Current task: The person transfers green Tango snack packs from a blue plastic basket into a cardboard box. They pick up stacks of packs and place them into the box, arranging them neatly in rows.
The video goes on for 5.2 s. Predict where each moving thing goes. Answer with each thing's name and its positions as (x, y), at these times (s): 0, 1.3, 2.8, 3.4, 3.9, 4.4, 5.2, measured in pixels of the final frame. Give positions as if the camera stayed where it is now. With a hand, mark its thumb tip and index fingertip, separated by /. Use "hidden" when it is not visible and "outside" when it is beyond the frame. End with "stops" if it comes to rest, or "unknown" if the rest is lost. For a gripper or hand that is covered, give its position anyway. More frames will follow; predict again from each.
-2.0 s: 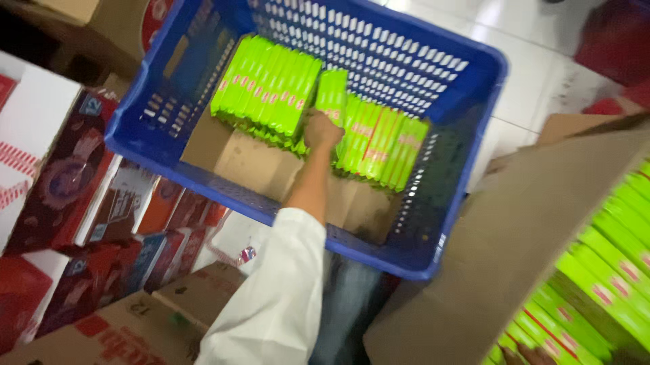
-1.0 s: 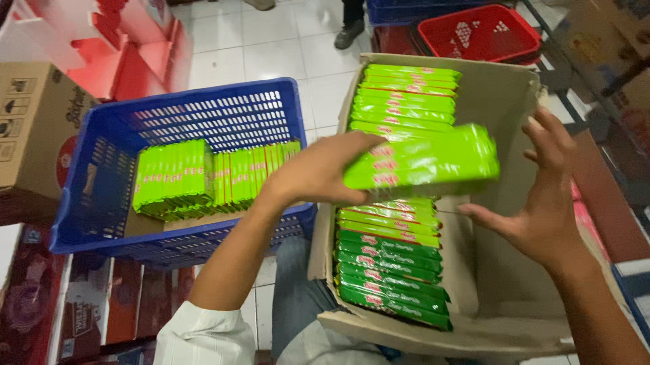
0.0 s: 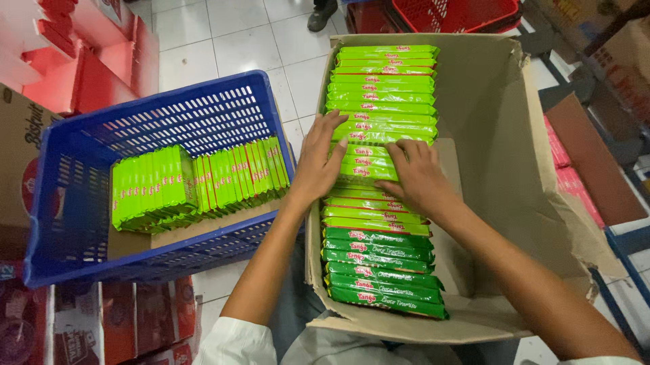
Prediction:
stack of green Tango packs: (177, 179) (177, 179) (173, 173) (183, 170) (200, 135) (369, 166) (391, 197)
left hand: (343, 144)/(347, 119) (344, 166)/(361, 135) (196, 184)/(178, 173) (207, 190)/(177, 184) (210, 158)/(199, 151) (321, 210)/(327, 147) (326, 168)/(331, 142)
right hand: (377, 188)/(387, 151) (376, 184)/(381, 135) unknown

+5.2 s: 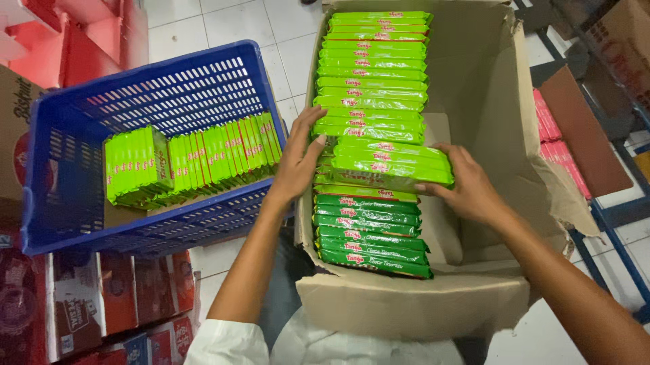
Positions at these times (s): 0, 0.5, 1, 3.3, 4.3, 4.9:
stack of green Tango packs: (386, 165) (371, 155) (361, 154) hidden hidden (371, 140)
stack of green Tango packs: (147, 161) (147, 161) (147, 161) (152, 145) (384, 132) (439, 190)
left hand: (322, 137)/(326, 110) (344, 162)/(343, 125) (333, 181)/(343, 128) (185, 146)/(162, 163) (334, 184)/(334, 120) (367, 201)/(376, 139)
right hand: (422, 192)/(435, 151) (384, 176)/(421, 128) (371, 186)/(383, 129) unknown

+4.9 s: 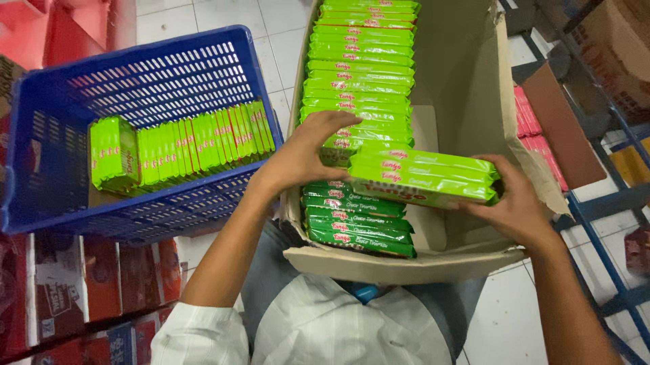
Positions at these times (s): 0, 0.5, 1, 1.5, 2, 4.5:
stack of green Tango packs: (422, 176) (377, 172) (356, 171) (355, 167) (357, 157) (367, 166)
stack of green Tango packs: (113, 153) (113, 153) (113, 153) (113, 153) (113, 153) (153, 128)
left hand: (352, 187)/(362, 125) (337, 195)/(354, 145) (333, 206)/(343, 140) (332, 184)/(344, 129) (336, 206)/(339, 130) (172, 137)/(145, 150)
right hand: (454, 210)/(469, 167) (404, 200)/(422, 151) (370, 210)/(382, 136) (345, 199)/(351, 132) (343, 169)/(359, 126) (374, 186)/(382, 136)

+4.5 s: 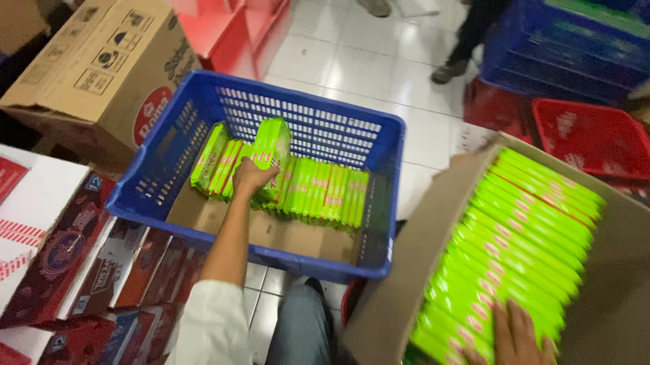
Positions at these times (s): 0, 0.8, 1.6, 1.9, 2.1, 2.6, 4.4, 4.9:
stack of green Tango packs: (269, 157) outside outside outside outside outside hidden hidden
single green Tango pack: (208, 155) (208, 155) (208, 155) (208, 155) (208, 155) (208, 155) (212, 146) (227, 153)
left hand: (280, 174)/(250, 170) outside outside outside outside/(472, 348) outside/(473, 354) (224, 160)/(212, 158) (223, 163)/(217, 164)
right hand: (459, 350)/(498, 307) outside outside outside outside outside/(481, 363) unknown

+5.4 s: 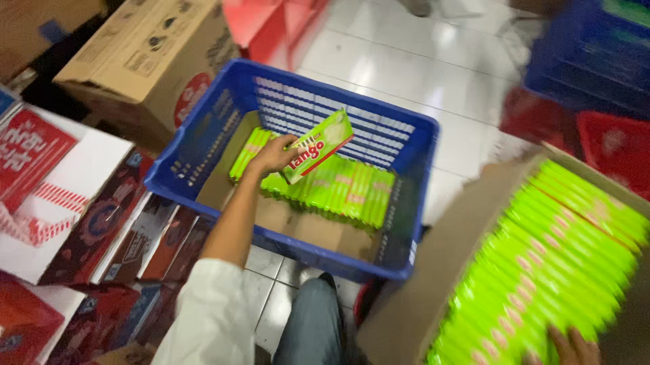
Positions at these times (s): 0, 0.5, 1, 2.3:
single green Tango pack: (318, 147) outside outside outside
left hand: (305, 154)/(304, 152) outside/(502, 348) outside outside
right hand: (532, 355)/(553, 330) outside outside outside

